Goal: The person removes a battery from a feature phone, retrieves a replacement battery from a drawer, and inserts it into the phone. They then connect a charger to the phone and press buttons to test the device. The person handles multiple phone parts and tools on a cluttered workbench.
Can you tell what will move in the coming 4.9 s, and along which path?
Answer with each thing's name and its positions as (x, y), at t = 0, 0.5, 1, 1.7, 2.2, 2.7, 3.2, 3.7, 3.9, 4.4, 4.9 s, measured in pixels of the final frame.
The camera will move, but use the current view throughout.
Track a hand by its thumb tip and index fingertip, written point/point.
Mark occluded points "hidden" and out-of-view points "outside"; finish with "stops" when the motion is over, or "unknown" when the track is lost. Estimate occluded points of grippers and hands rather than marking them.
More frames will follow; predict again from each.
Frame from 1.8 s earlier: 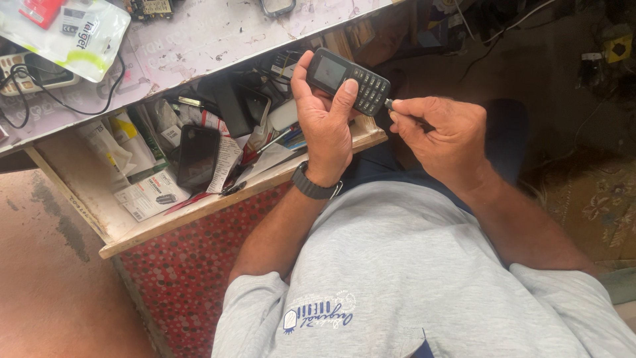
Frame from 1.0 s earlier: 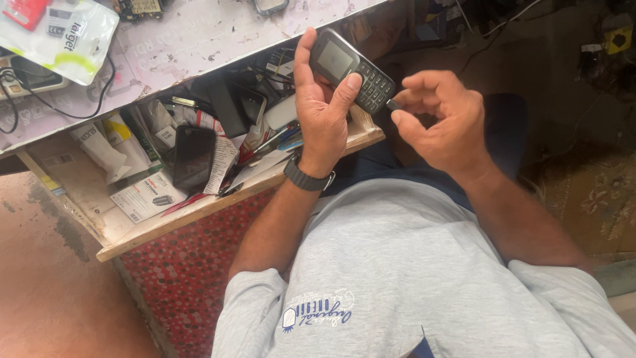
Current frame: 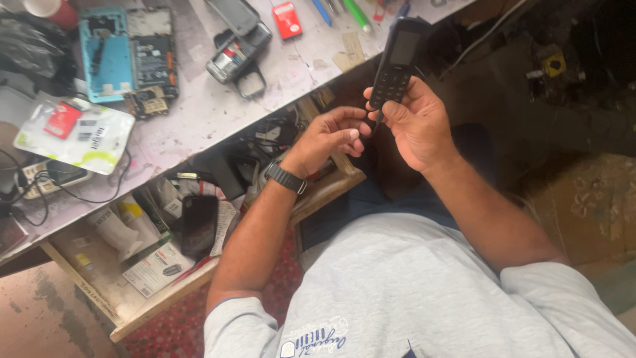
black keypad phone: (397, 64) (377, 41) (365, 12) (366, 9) (364, 9) (363, 11) (359, 14) stops
black charging cable: (374, 129) (359, 103) (348, 94) (350, 94) (350, 95) stops
left hand: (355, 133)/(365, 116) (337, 124)/(357, 97) (326, 121)/(345, 97) stops
right hand: (387, 104)/(388, 85) (368, 83)/(370, 62) (354, 58)/(356, 34) (354, 52)/(358, 29) (353, 54)/(357, 31) (353, 55)/(356, 33) stops

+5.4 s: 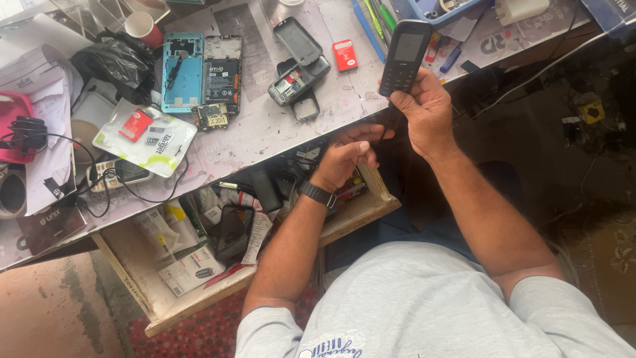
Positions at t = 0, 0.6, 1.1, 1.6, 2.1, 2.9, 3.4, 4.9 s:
black keypad phone: (404, 59) (405, 59) (405, 59) (406, 55) (401, 53) (401, 51) (402, 50) (425, 47)
left hand: (365, 145)/(380, 129) (365, 145)/(380, 129) (365, 144)/(381, 129) (367, 143)/(382, 125) (366, 137)/(381, 121) (365, 135)/(381, 121) (364, 136)/(380, 120) (434, 147)/(411, 119)
right hand: (392, 93)/(398, 73) (392, 94)/(397, 74) (392, 93)/(397, 73) (391, 93)/(399, 74) (387, 87)/(394, 69) (388, 86)/(395, 68) (386, 88)/(394, 66) (407, 75)/(454, 46)

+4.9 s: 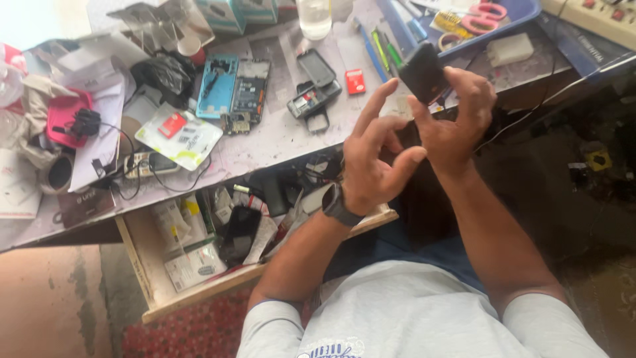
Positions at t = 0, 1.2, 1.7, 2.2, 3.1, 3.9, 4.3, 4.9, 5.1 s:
black keypad phone: (423, 74) (416, 39) (432, 40) (415, 50) (462, 18) outside outside (354, 114) (350, 113)
black charging cable: hidden hidden (385, 122) (398, 123) hidden (394, 58) (375, 70) (369, 145) (368, 157)
left hand: (424, 152)/(407, 130) (366, 171)/(350, 188) (358, 167)/(345, 183) (359, 169)/(346, 184) (358, 167)/(346, 182) (355, 165)/(342, 180) (355, 164)/(343, 179) stops
right hand: (407, 97)/(447, 73) (387, 87)/(433, 56) (429, 87)/(427, 56) (437, 80)/(415, 62) (431, 57)/(466, 31) outside outside (372, 116)/(352, 119) (371, 113)/(348, 123)

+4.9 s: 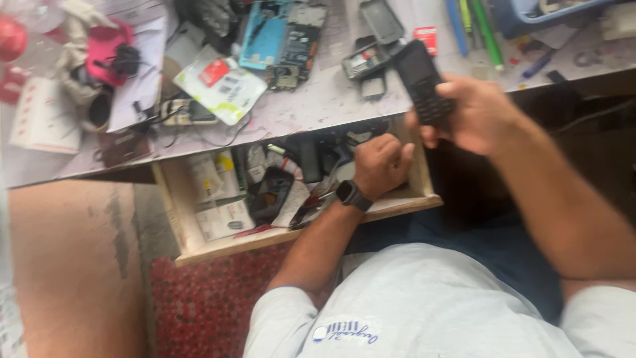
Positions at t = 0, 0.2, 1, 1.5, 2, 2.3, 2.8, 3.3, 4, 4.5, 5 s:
black keypad phone: (424, 82) (418, 80) (466, 53) (458, 69) (458, 63) (460, 63) (454, 70) (467, 53) (459, 56) stops
black charging cable: (447, 124) (438, 137) (463, 111) (460, 116) (458, 121) (460, 119) (455, 123) (466, 116) (483, 105) stops
left hand: (410, 144)/(395, 158) (410, 142)/(398, 155) (411, 138)/(392, 154) (412, 142)/(395, 155) (412, 143)/(396, 156) (412, 144)/(398, 156) (411, 144)/(396, 157) (412, 141)/(396, 157) (412, 140)/(394, 155) (409, 136)/(394, 152) (405, 160)/(406, 150)
right hand: (445, 85)/(417, 87) (443, 81)/(411, 91) (474, 64)/(451, 53) (471, 81)/(445, 67) (474, 77)/(443, 59) (479, 76)/(447, 60) (457, 83)/(438, 71) (471, 63)/(482, 48) outside (425, 93)/outside (349, 194)/(353, 171)

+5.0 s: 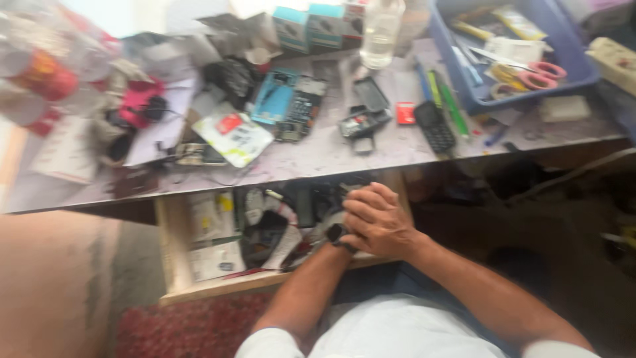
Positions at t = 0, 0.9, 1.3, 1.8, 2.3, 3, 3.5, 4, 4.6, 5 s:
red phone battery: (405, 113) (405, 113) (405, 113) (405, 113) (405, 113) (405, 113) (394, 96) (377, 85) (375, 93) (375, 93)
grey phone back cover: (371, 95) (371, 95) (371, 95) (371, 95) (367, 83) (365, 90) stops
left hand: (392, 213)/(392, 204) (393, 209)/(387, 207) (396, 211)/(388, 211) (400, 196)/(388, 207) stops
right hand: (340, 240)/(345, 219) (356, 223)/(357, 215) (356, 223)/(358, 215) (412, 122)/(419, 119) (369, 102)/(382, 94) (395, 104)/(395, 87) (388, 108)/(389, 88) (365, 86)/(390, 72) (387, 130)/(372, 114) (385, 129)/(367, 104)

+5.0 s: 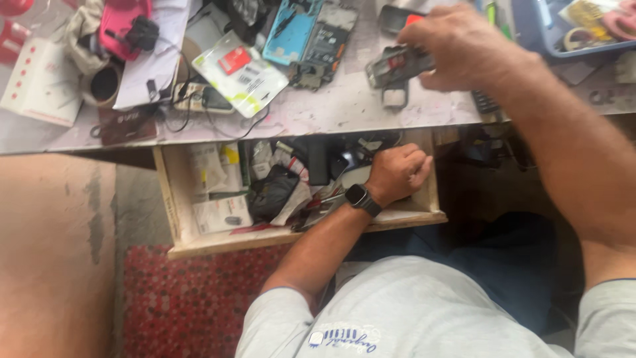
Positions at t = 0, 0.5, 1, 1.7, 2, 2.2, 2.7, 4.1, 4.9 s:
black keypad phone: (484, 99) (484, 99) (484, 99) (479, 85) (512, 119) (499, 144) (484, 147) (469, 140) (469, 146)
black charging cable: (507, 133) (507, 133) (507, 133) hidden hidden hidden hidden (466, 190) (466, 191)
left hand: (430, 158)/(415, 168) (431, 156)/(417, 166) (432, 163)/(417, 172) (424, 161)/(409, 170) (436, 165)/(421, 168) (457, 159)/(458, 140) (469, 150)/(474, 134) (459, 146)/(459, 118) (460, 150)/(461, 129)
right hand: (425, 77)/(406, 42) (414, 2)/outside (575, 73)/(594, 67) (469, 102)/(488, 90) (499, 139)/(498, 129) (493, 167)/(487, 148) (479, 176)/(469, 161) (394, 212)/(400, 207) (395, 213)/(402, 208)

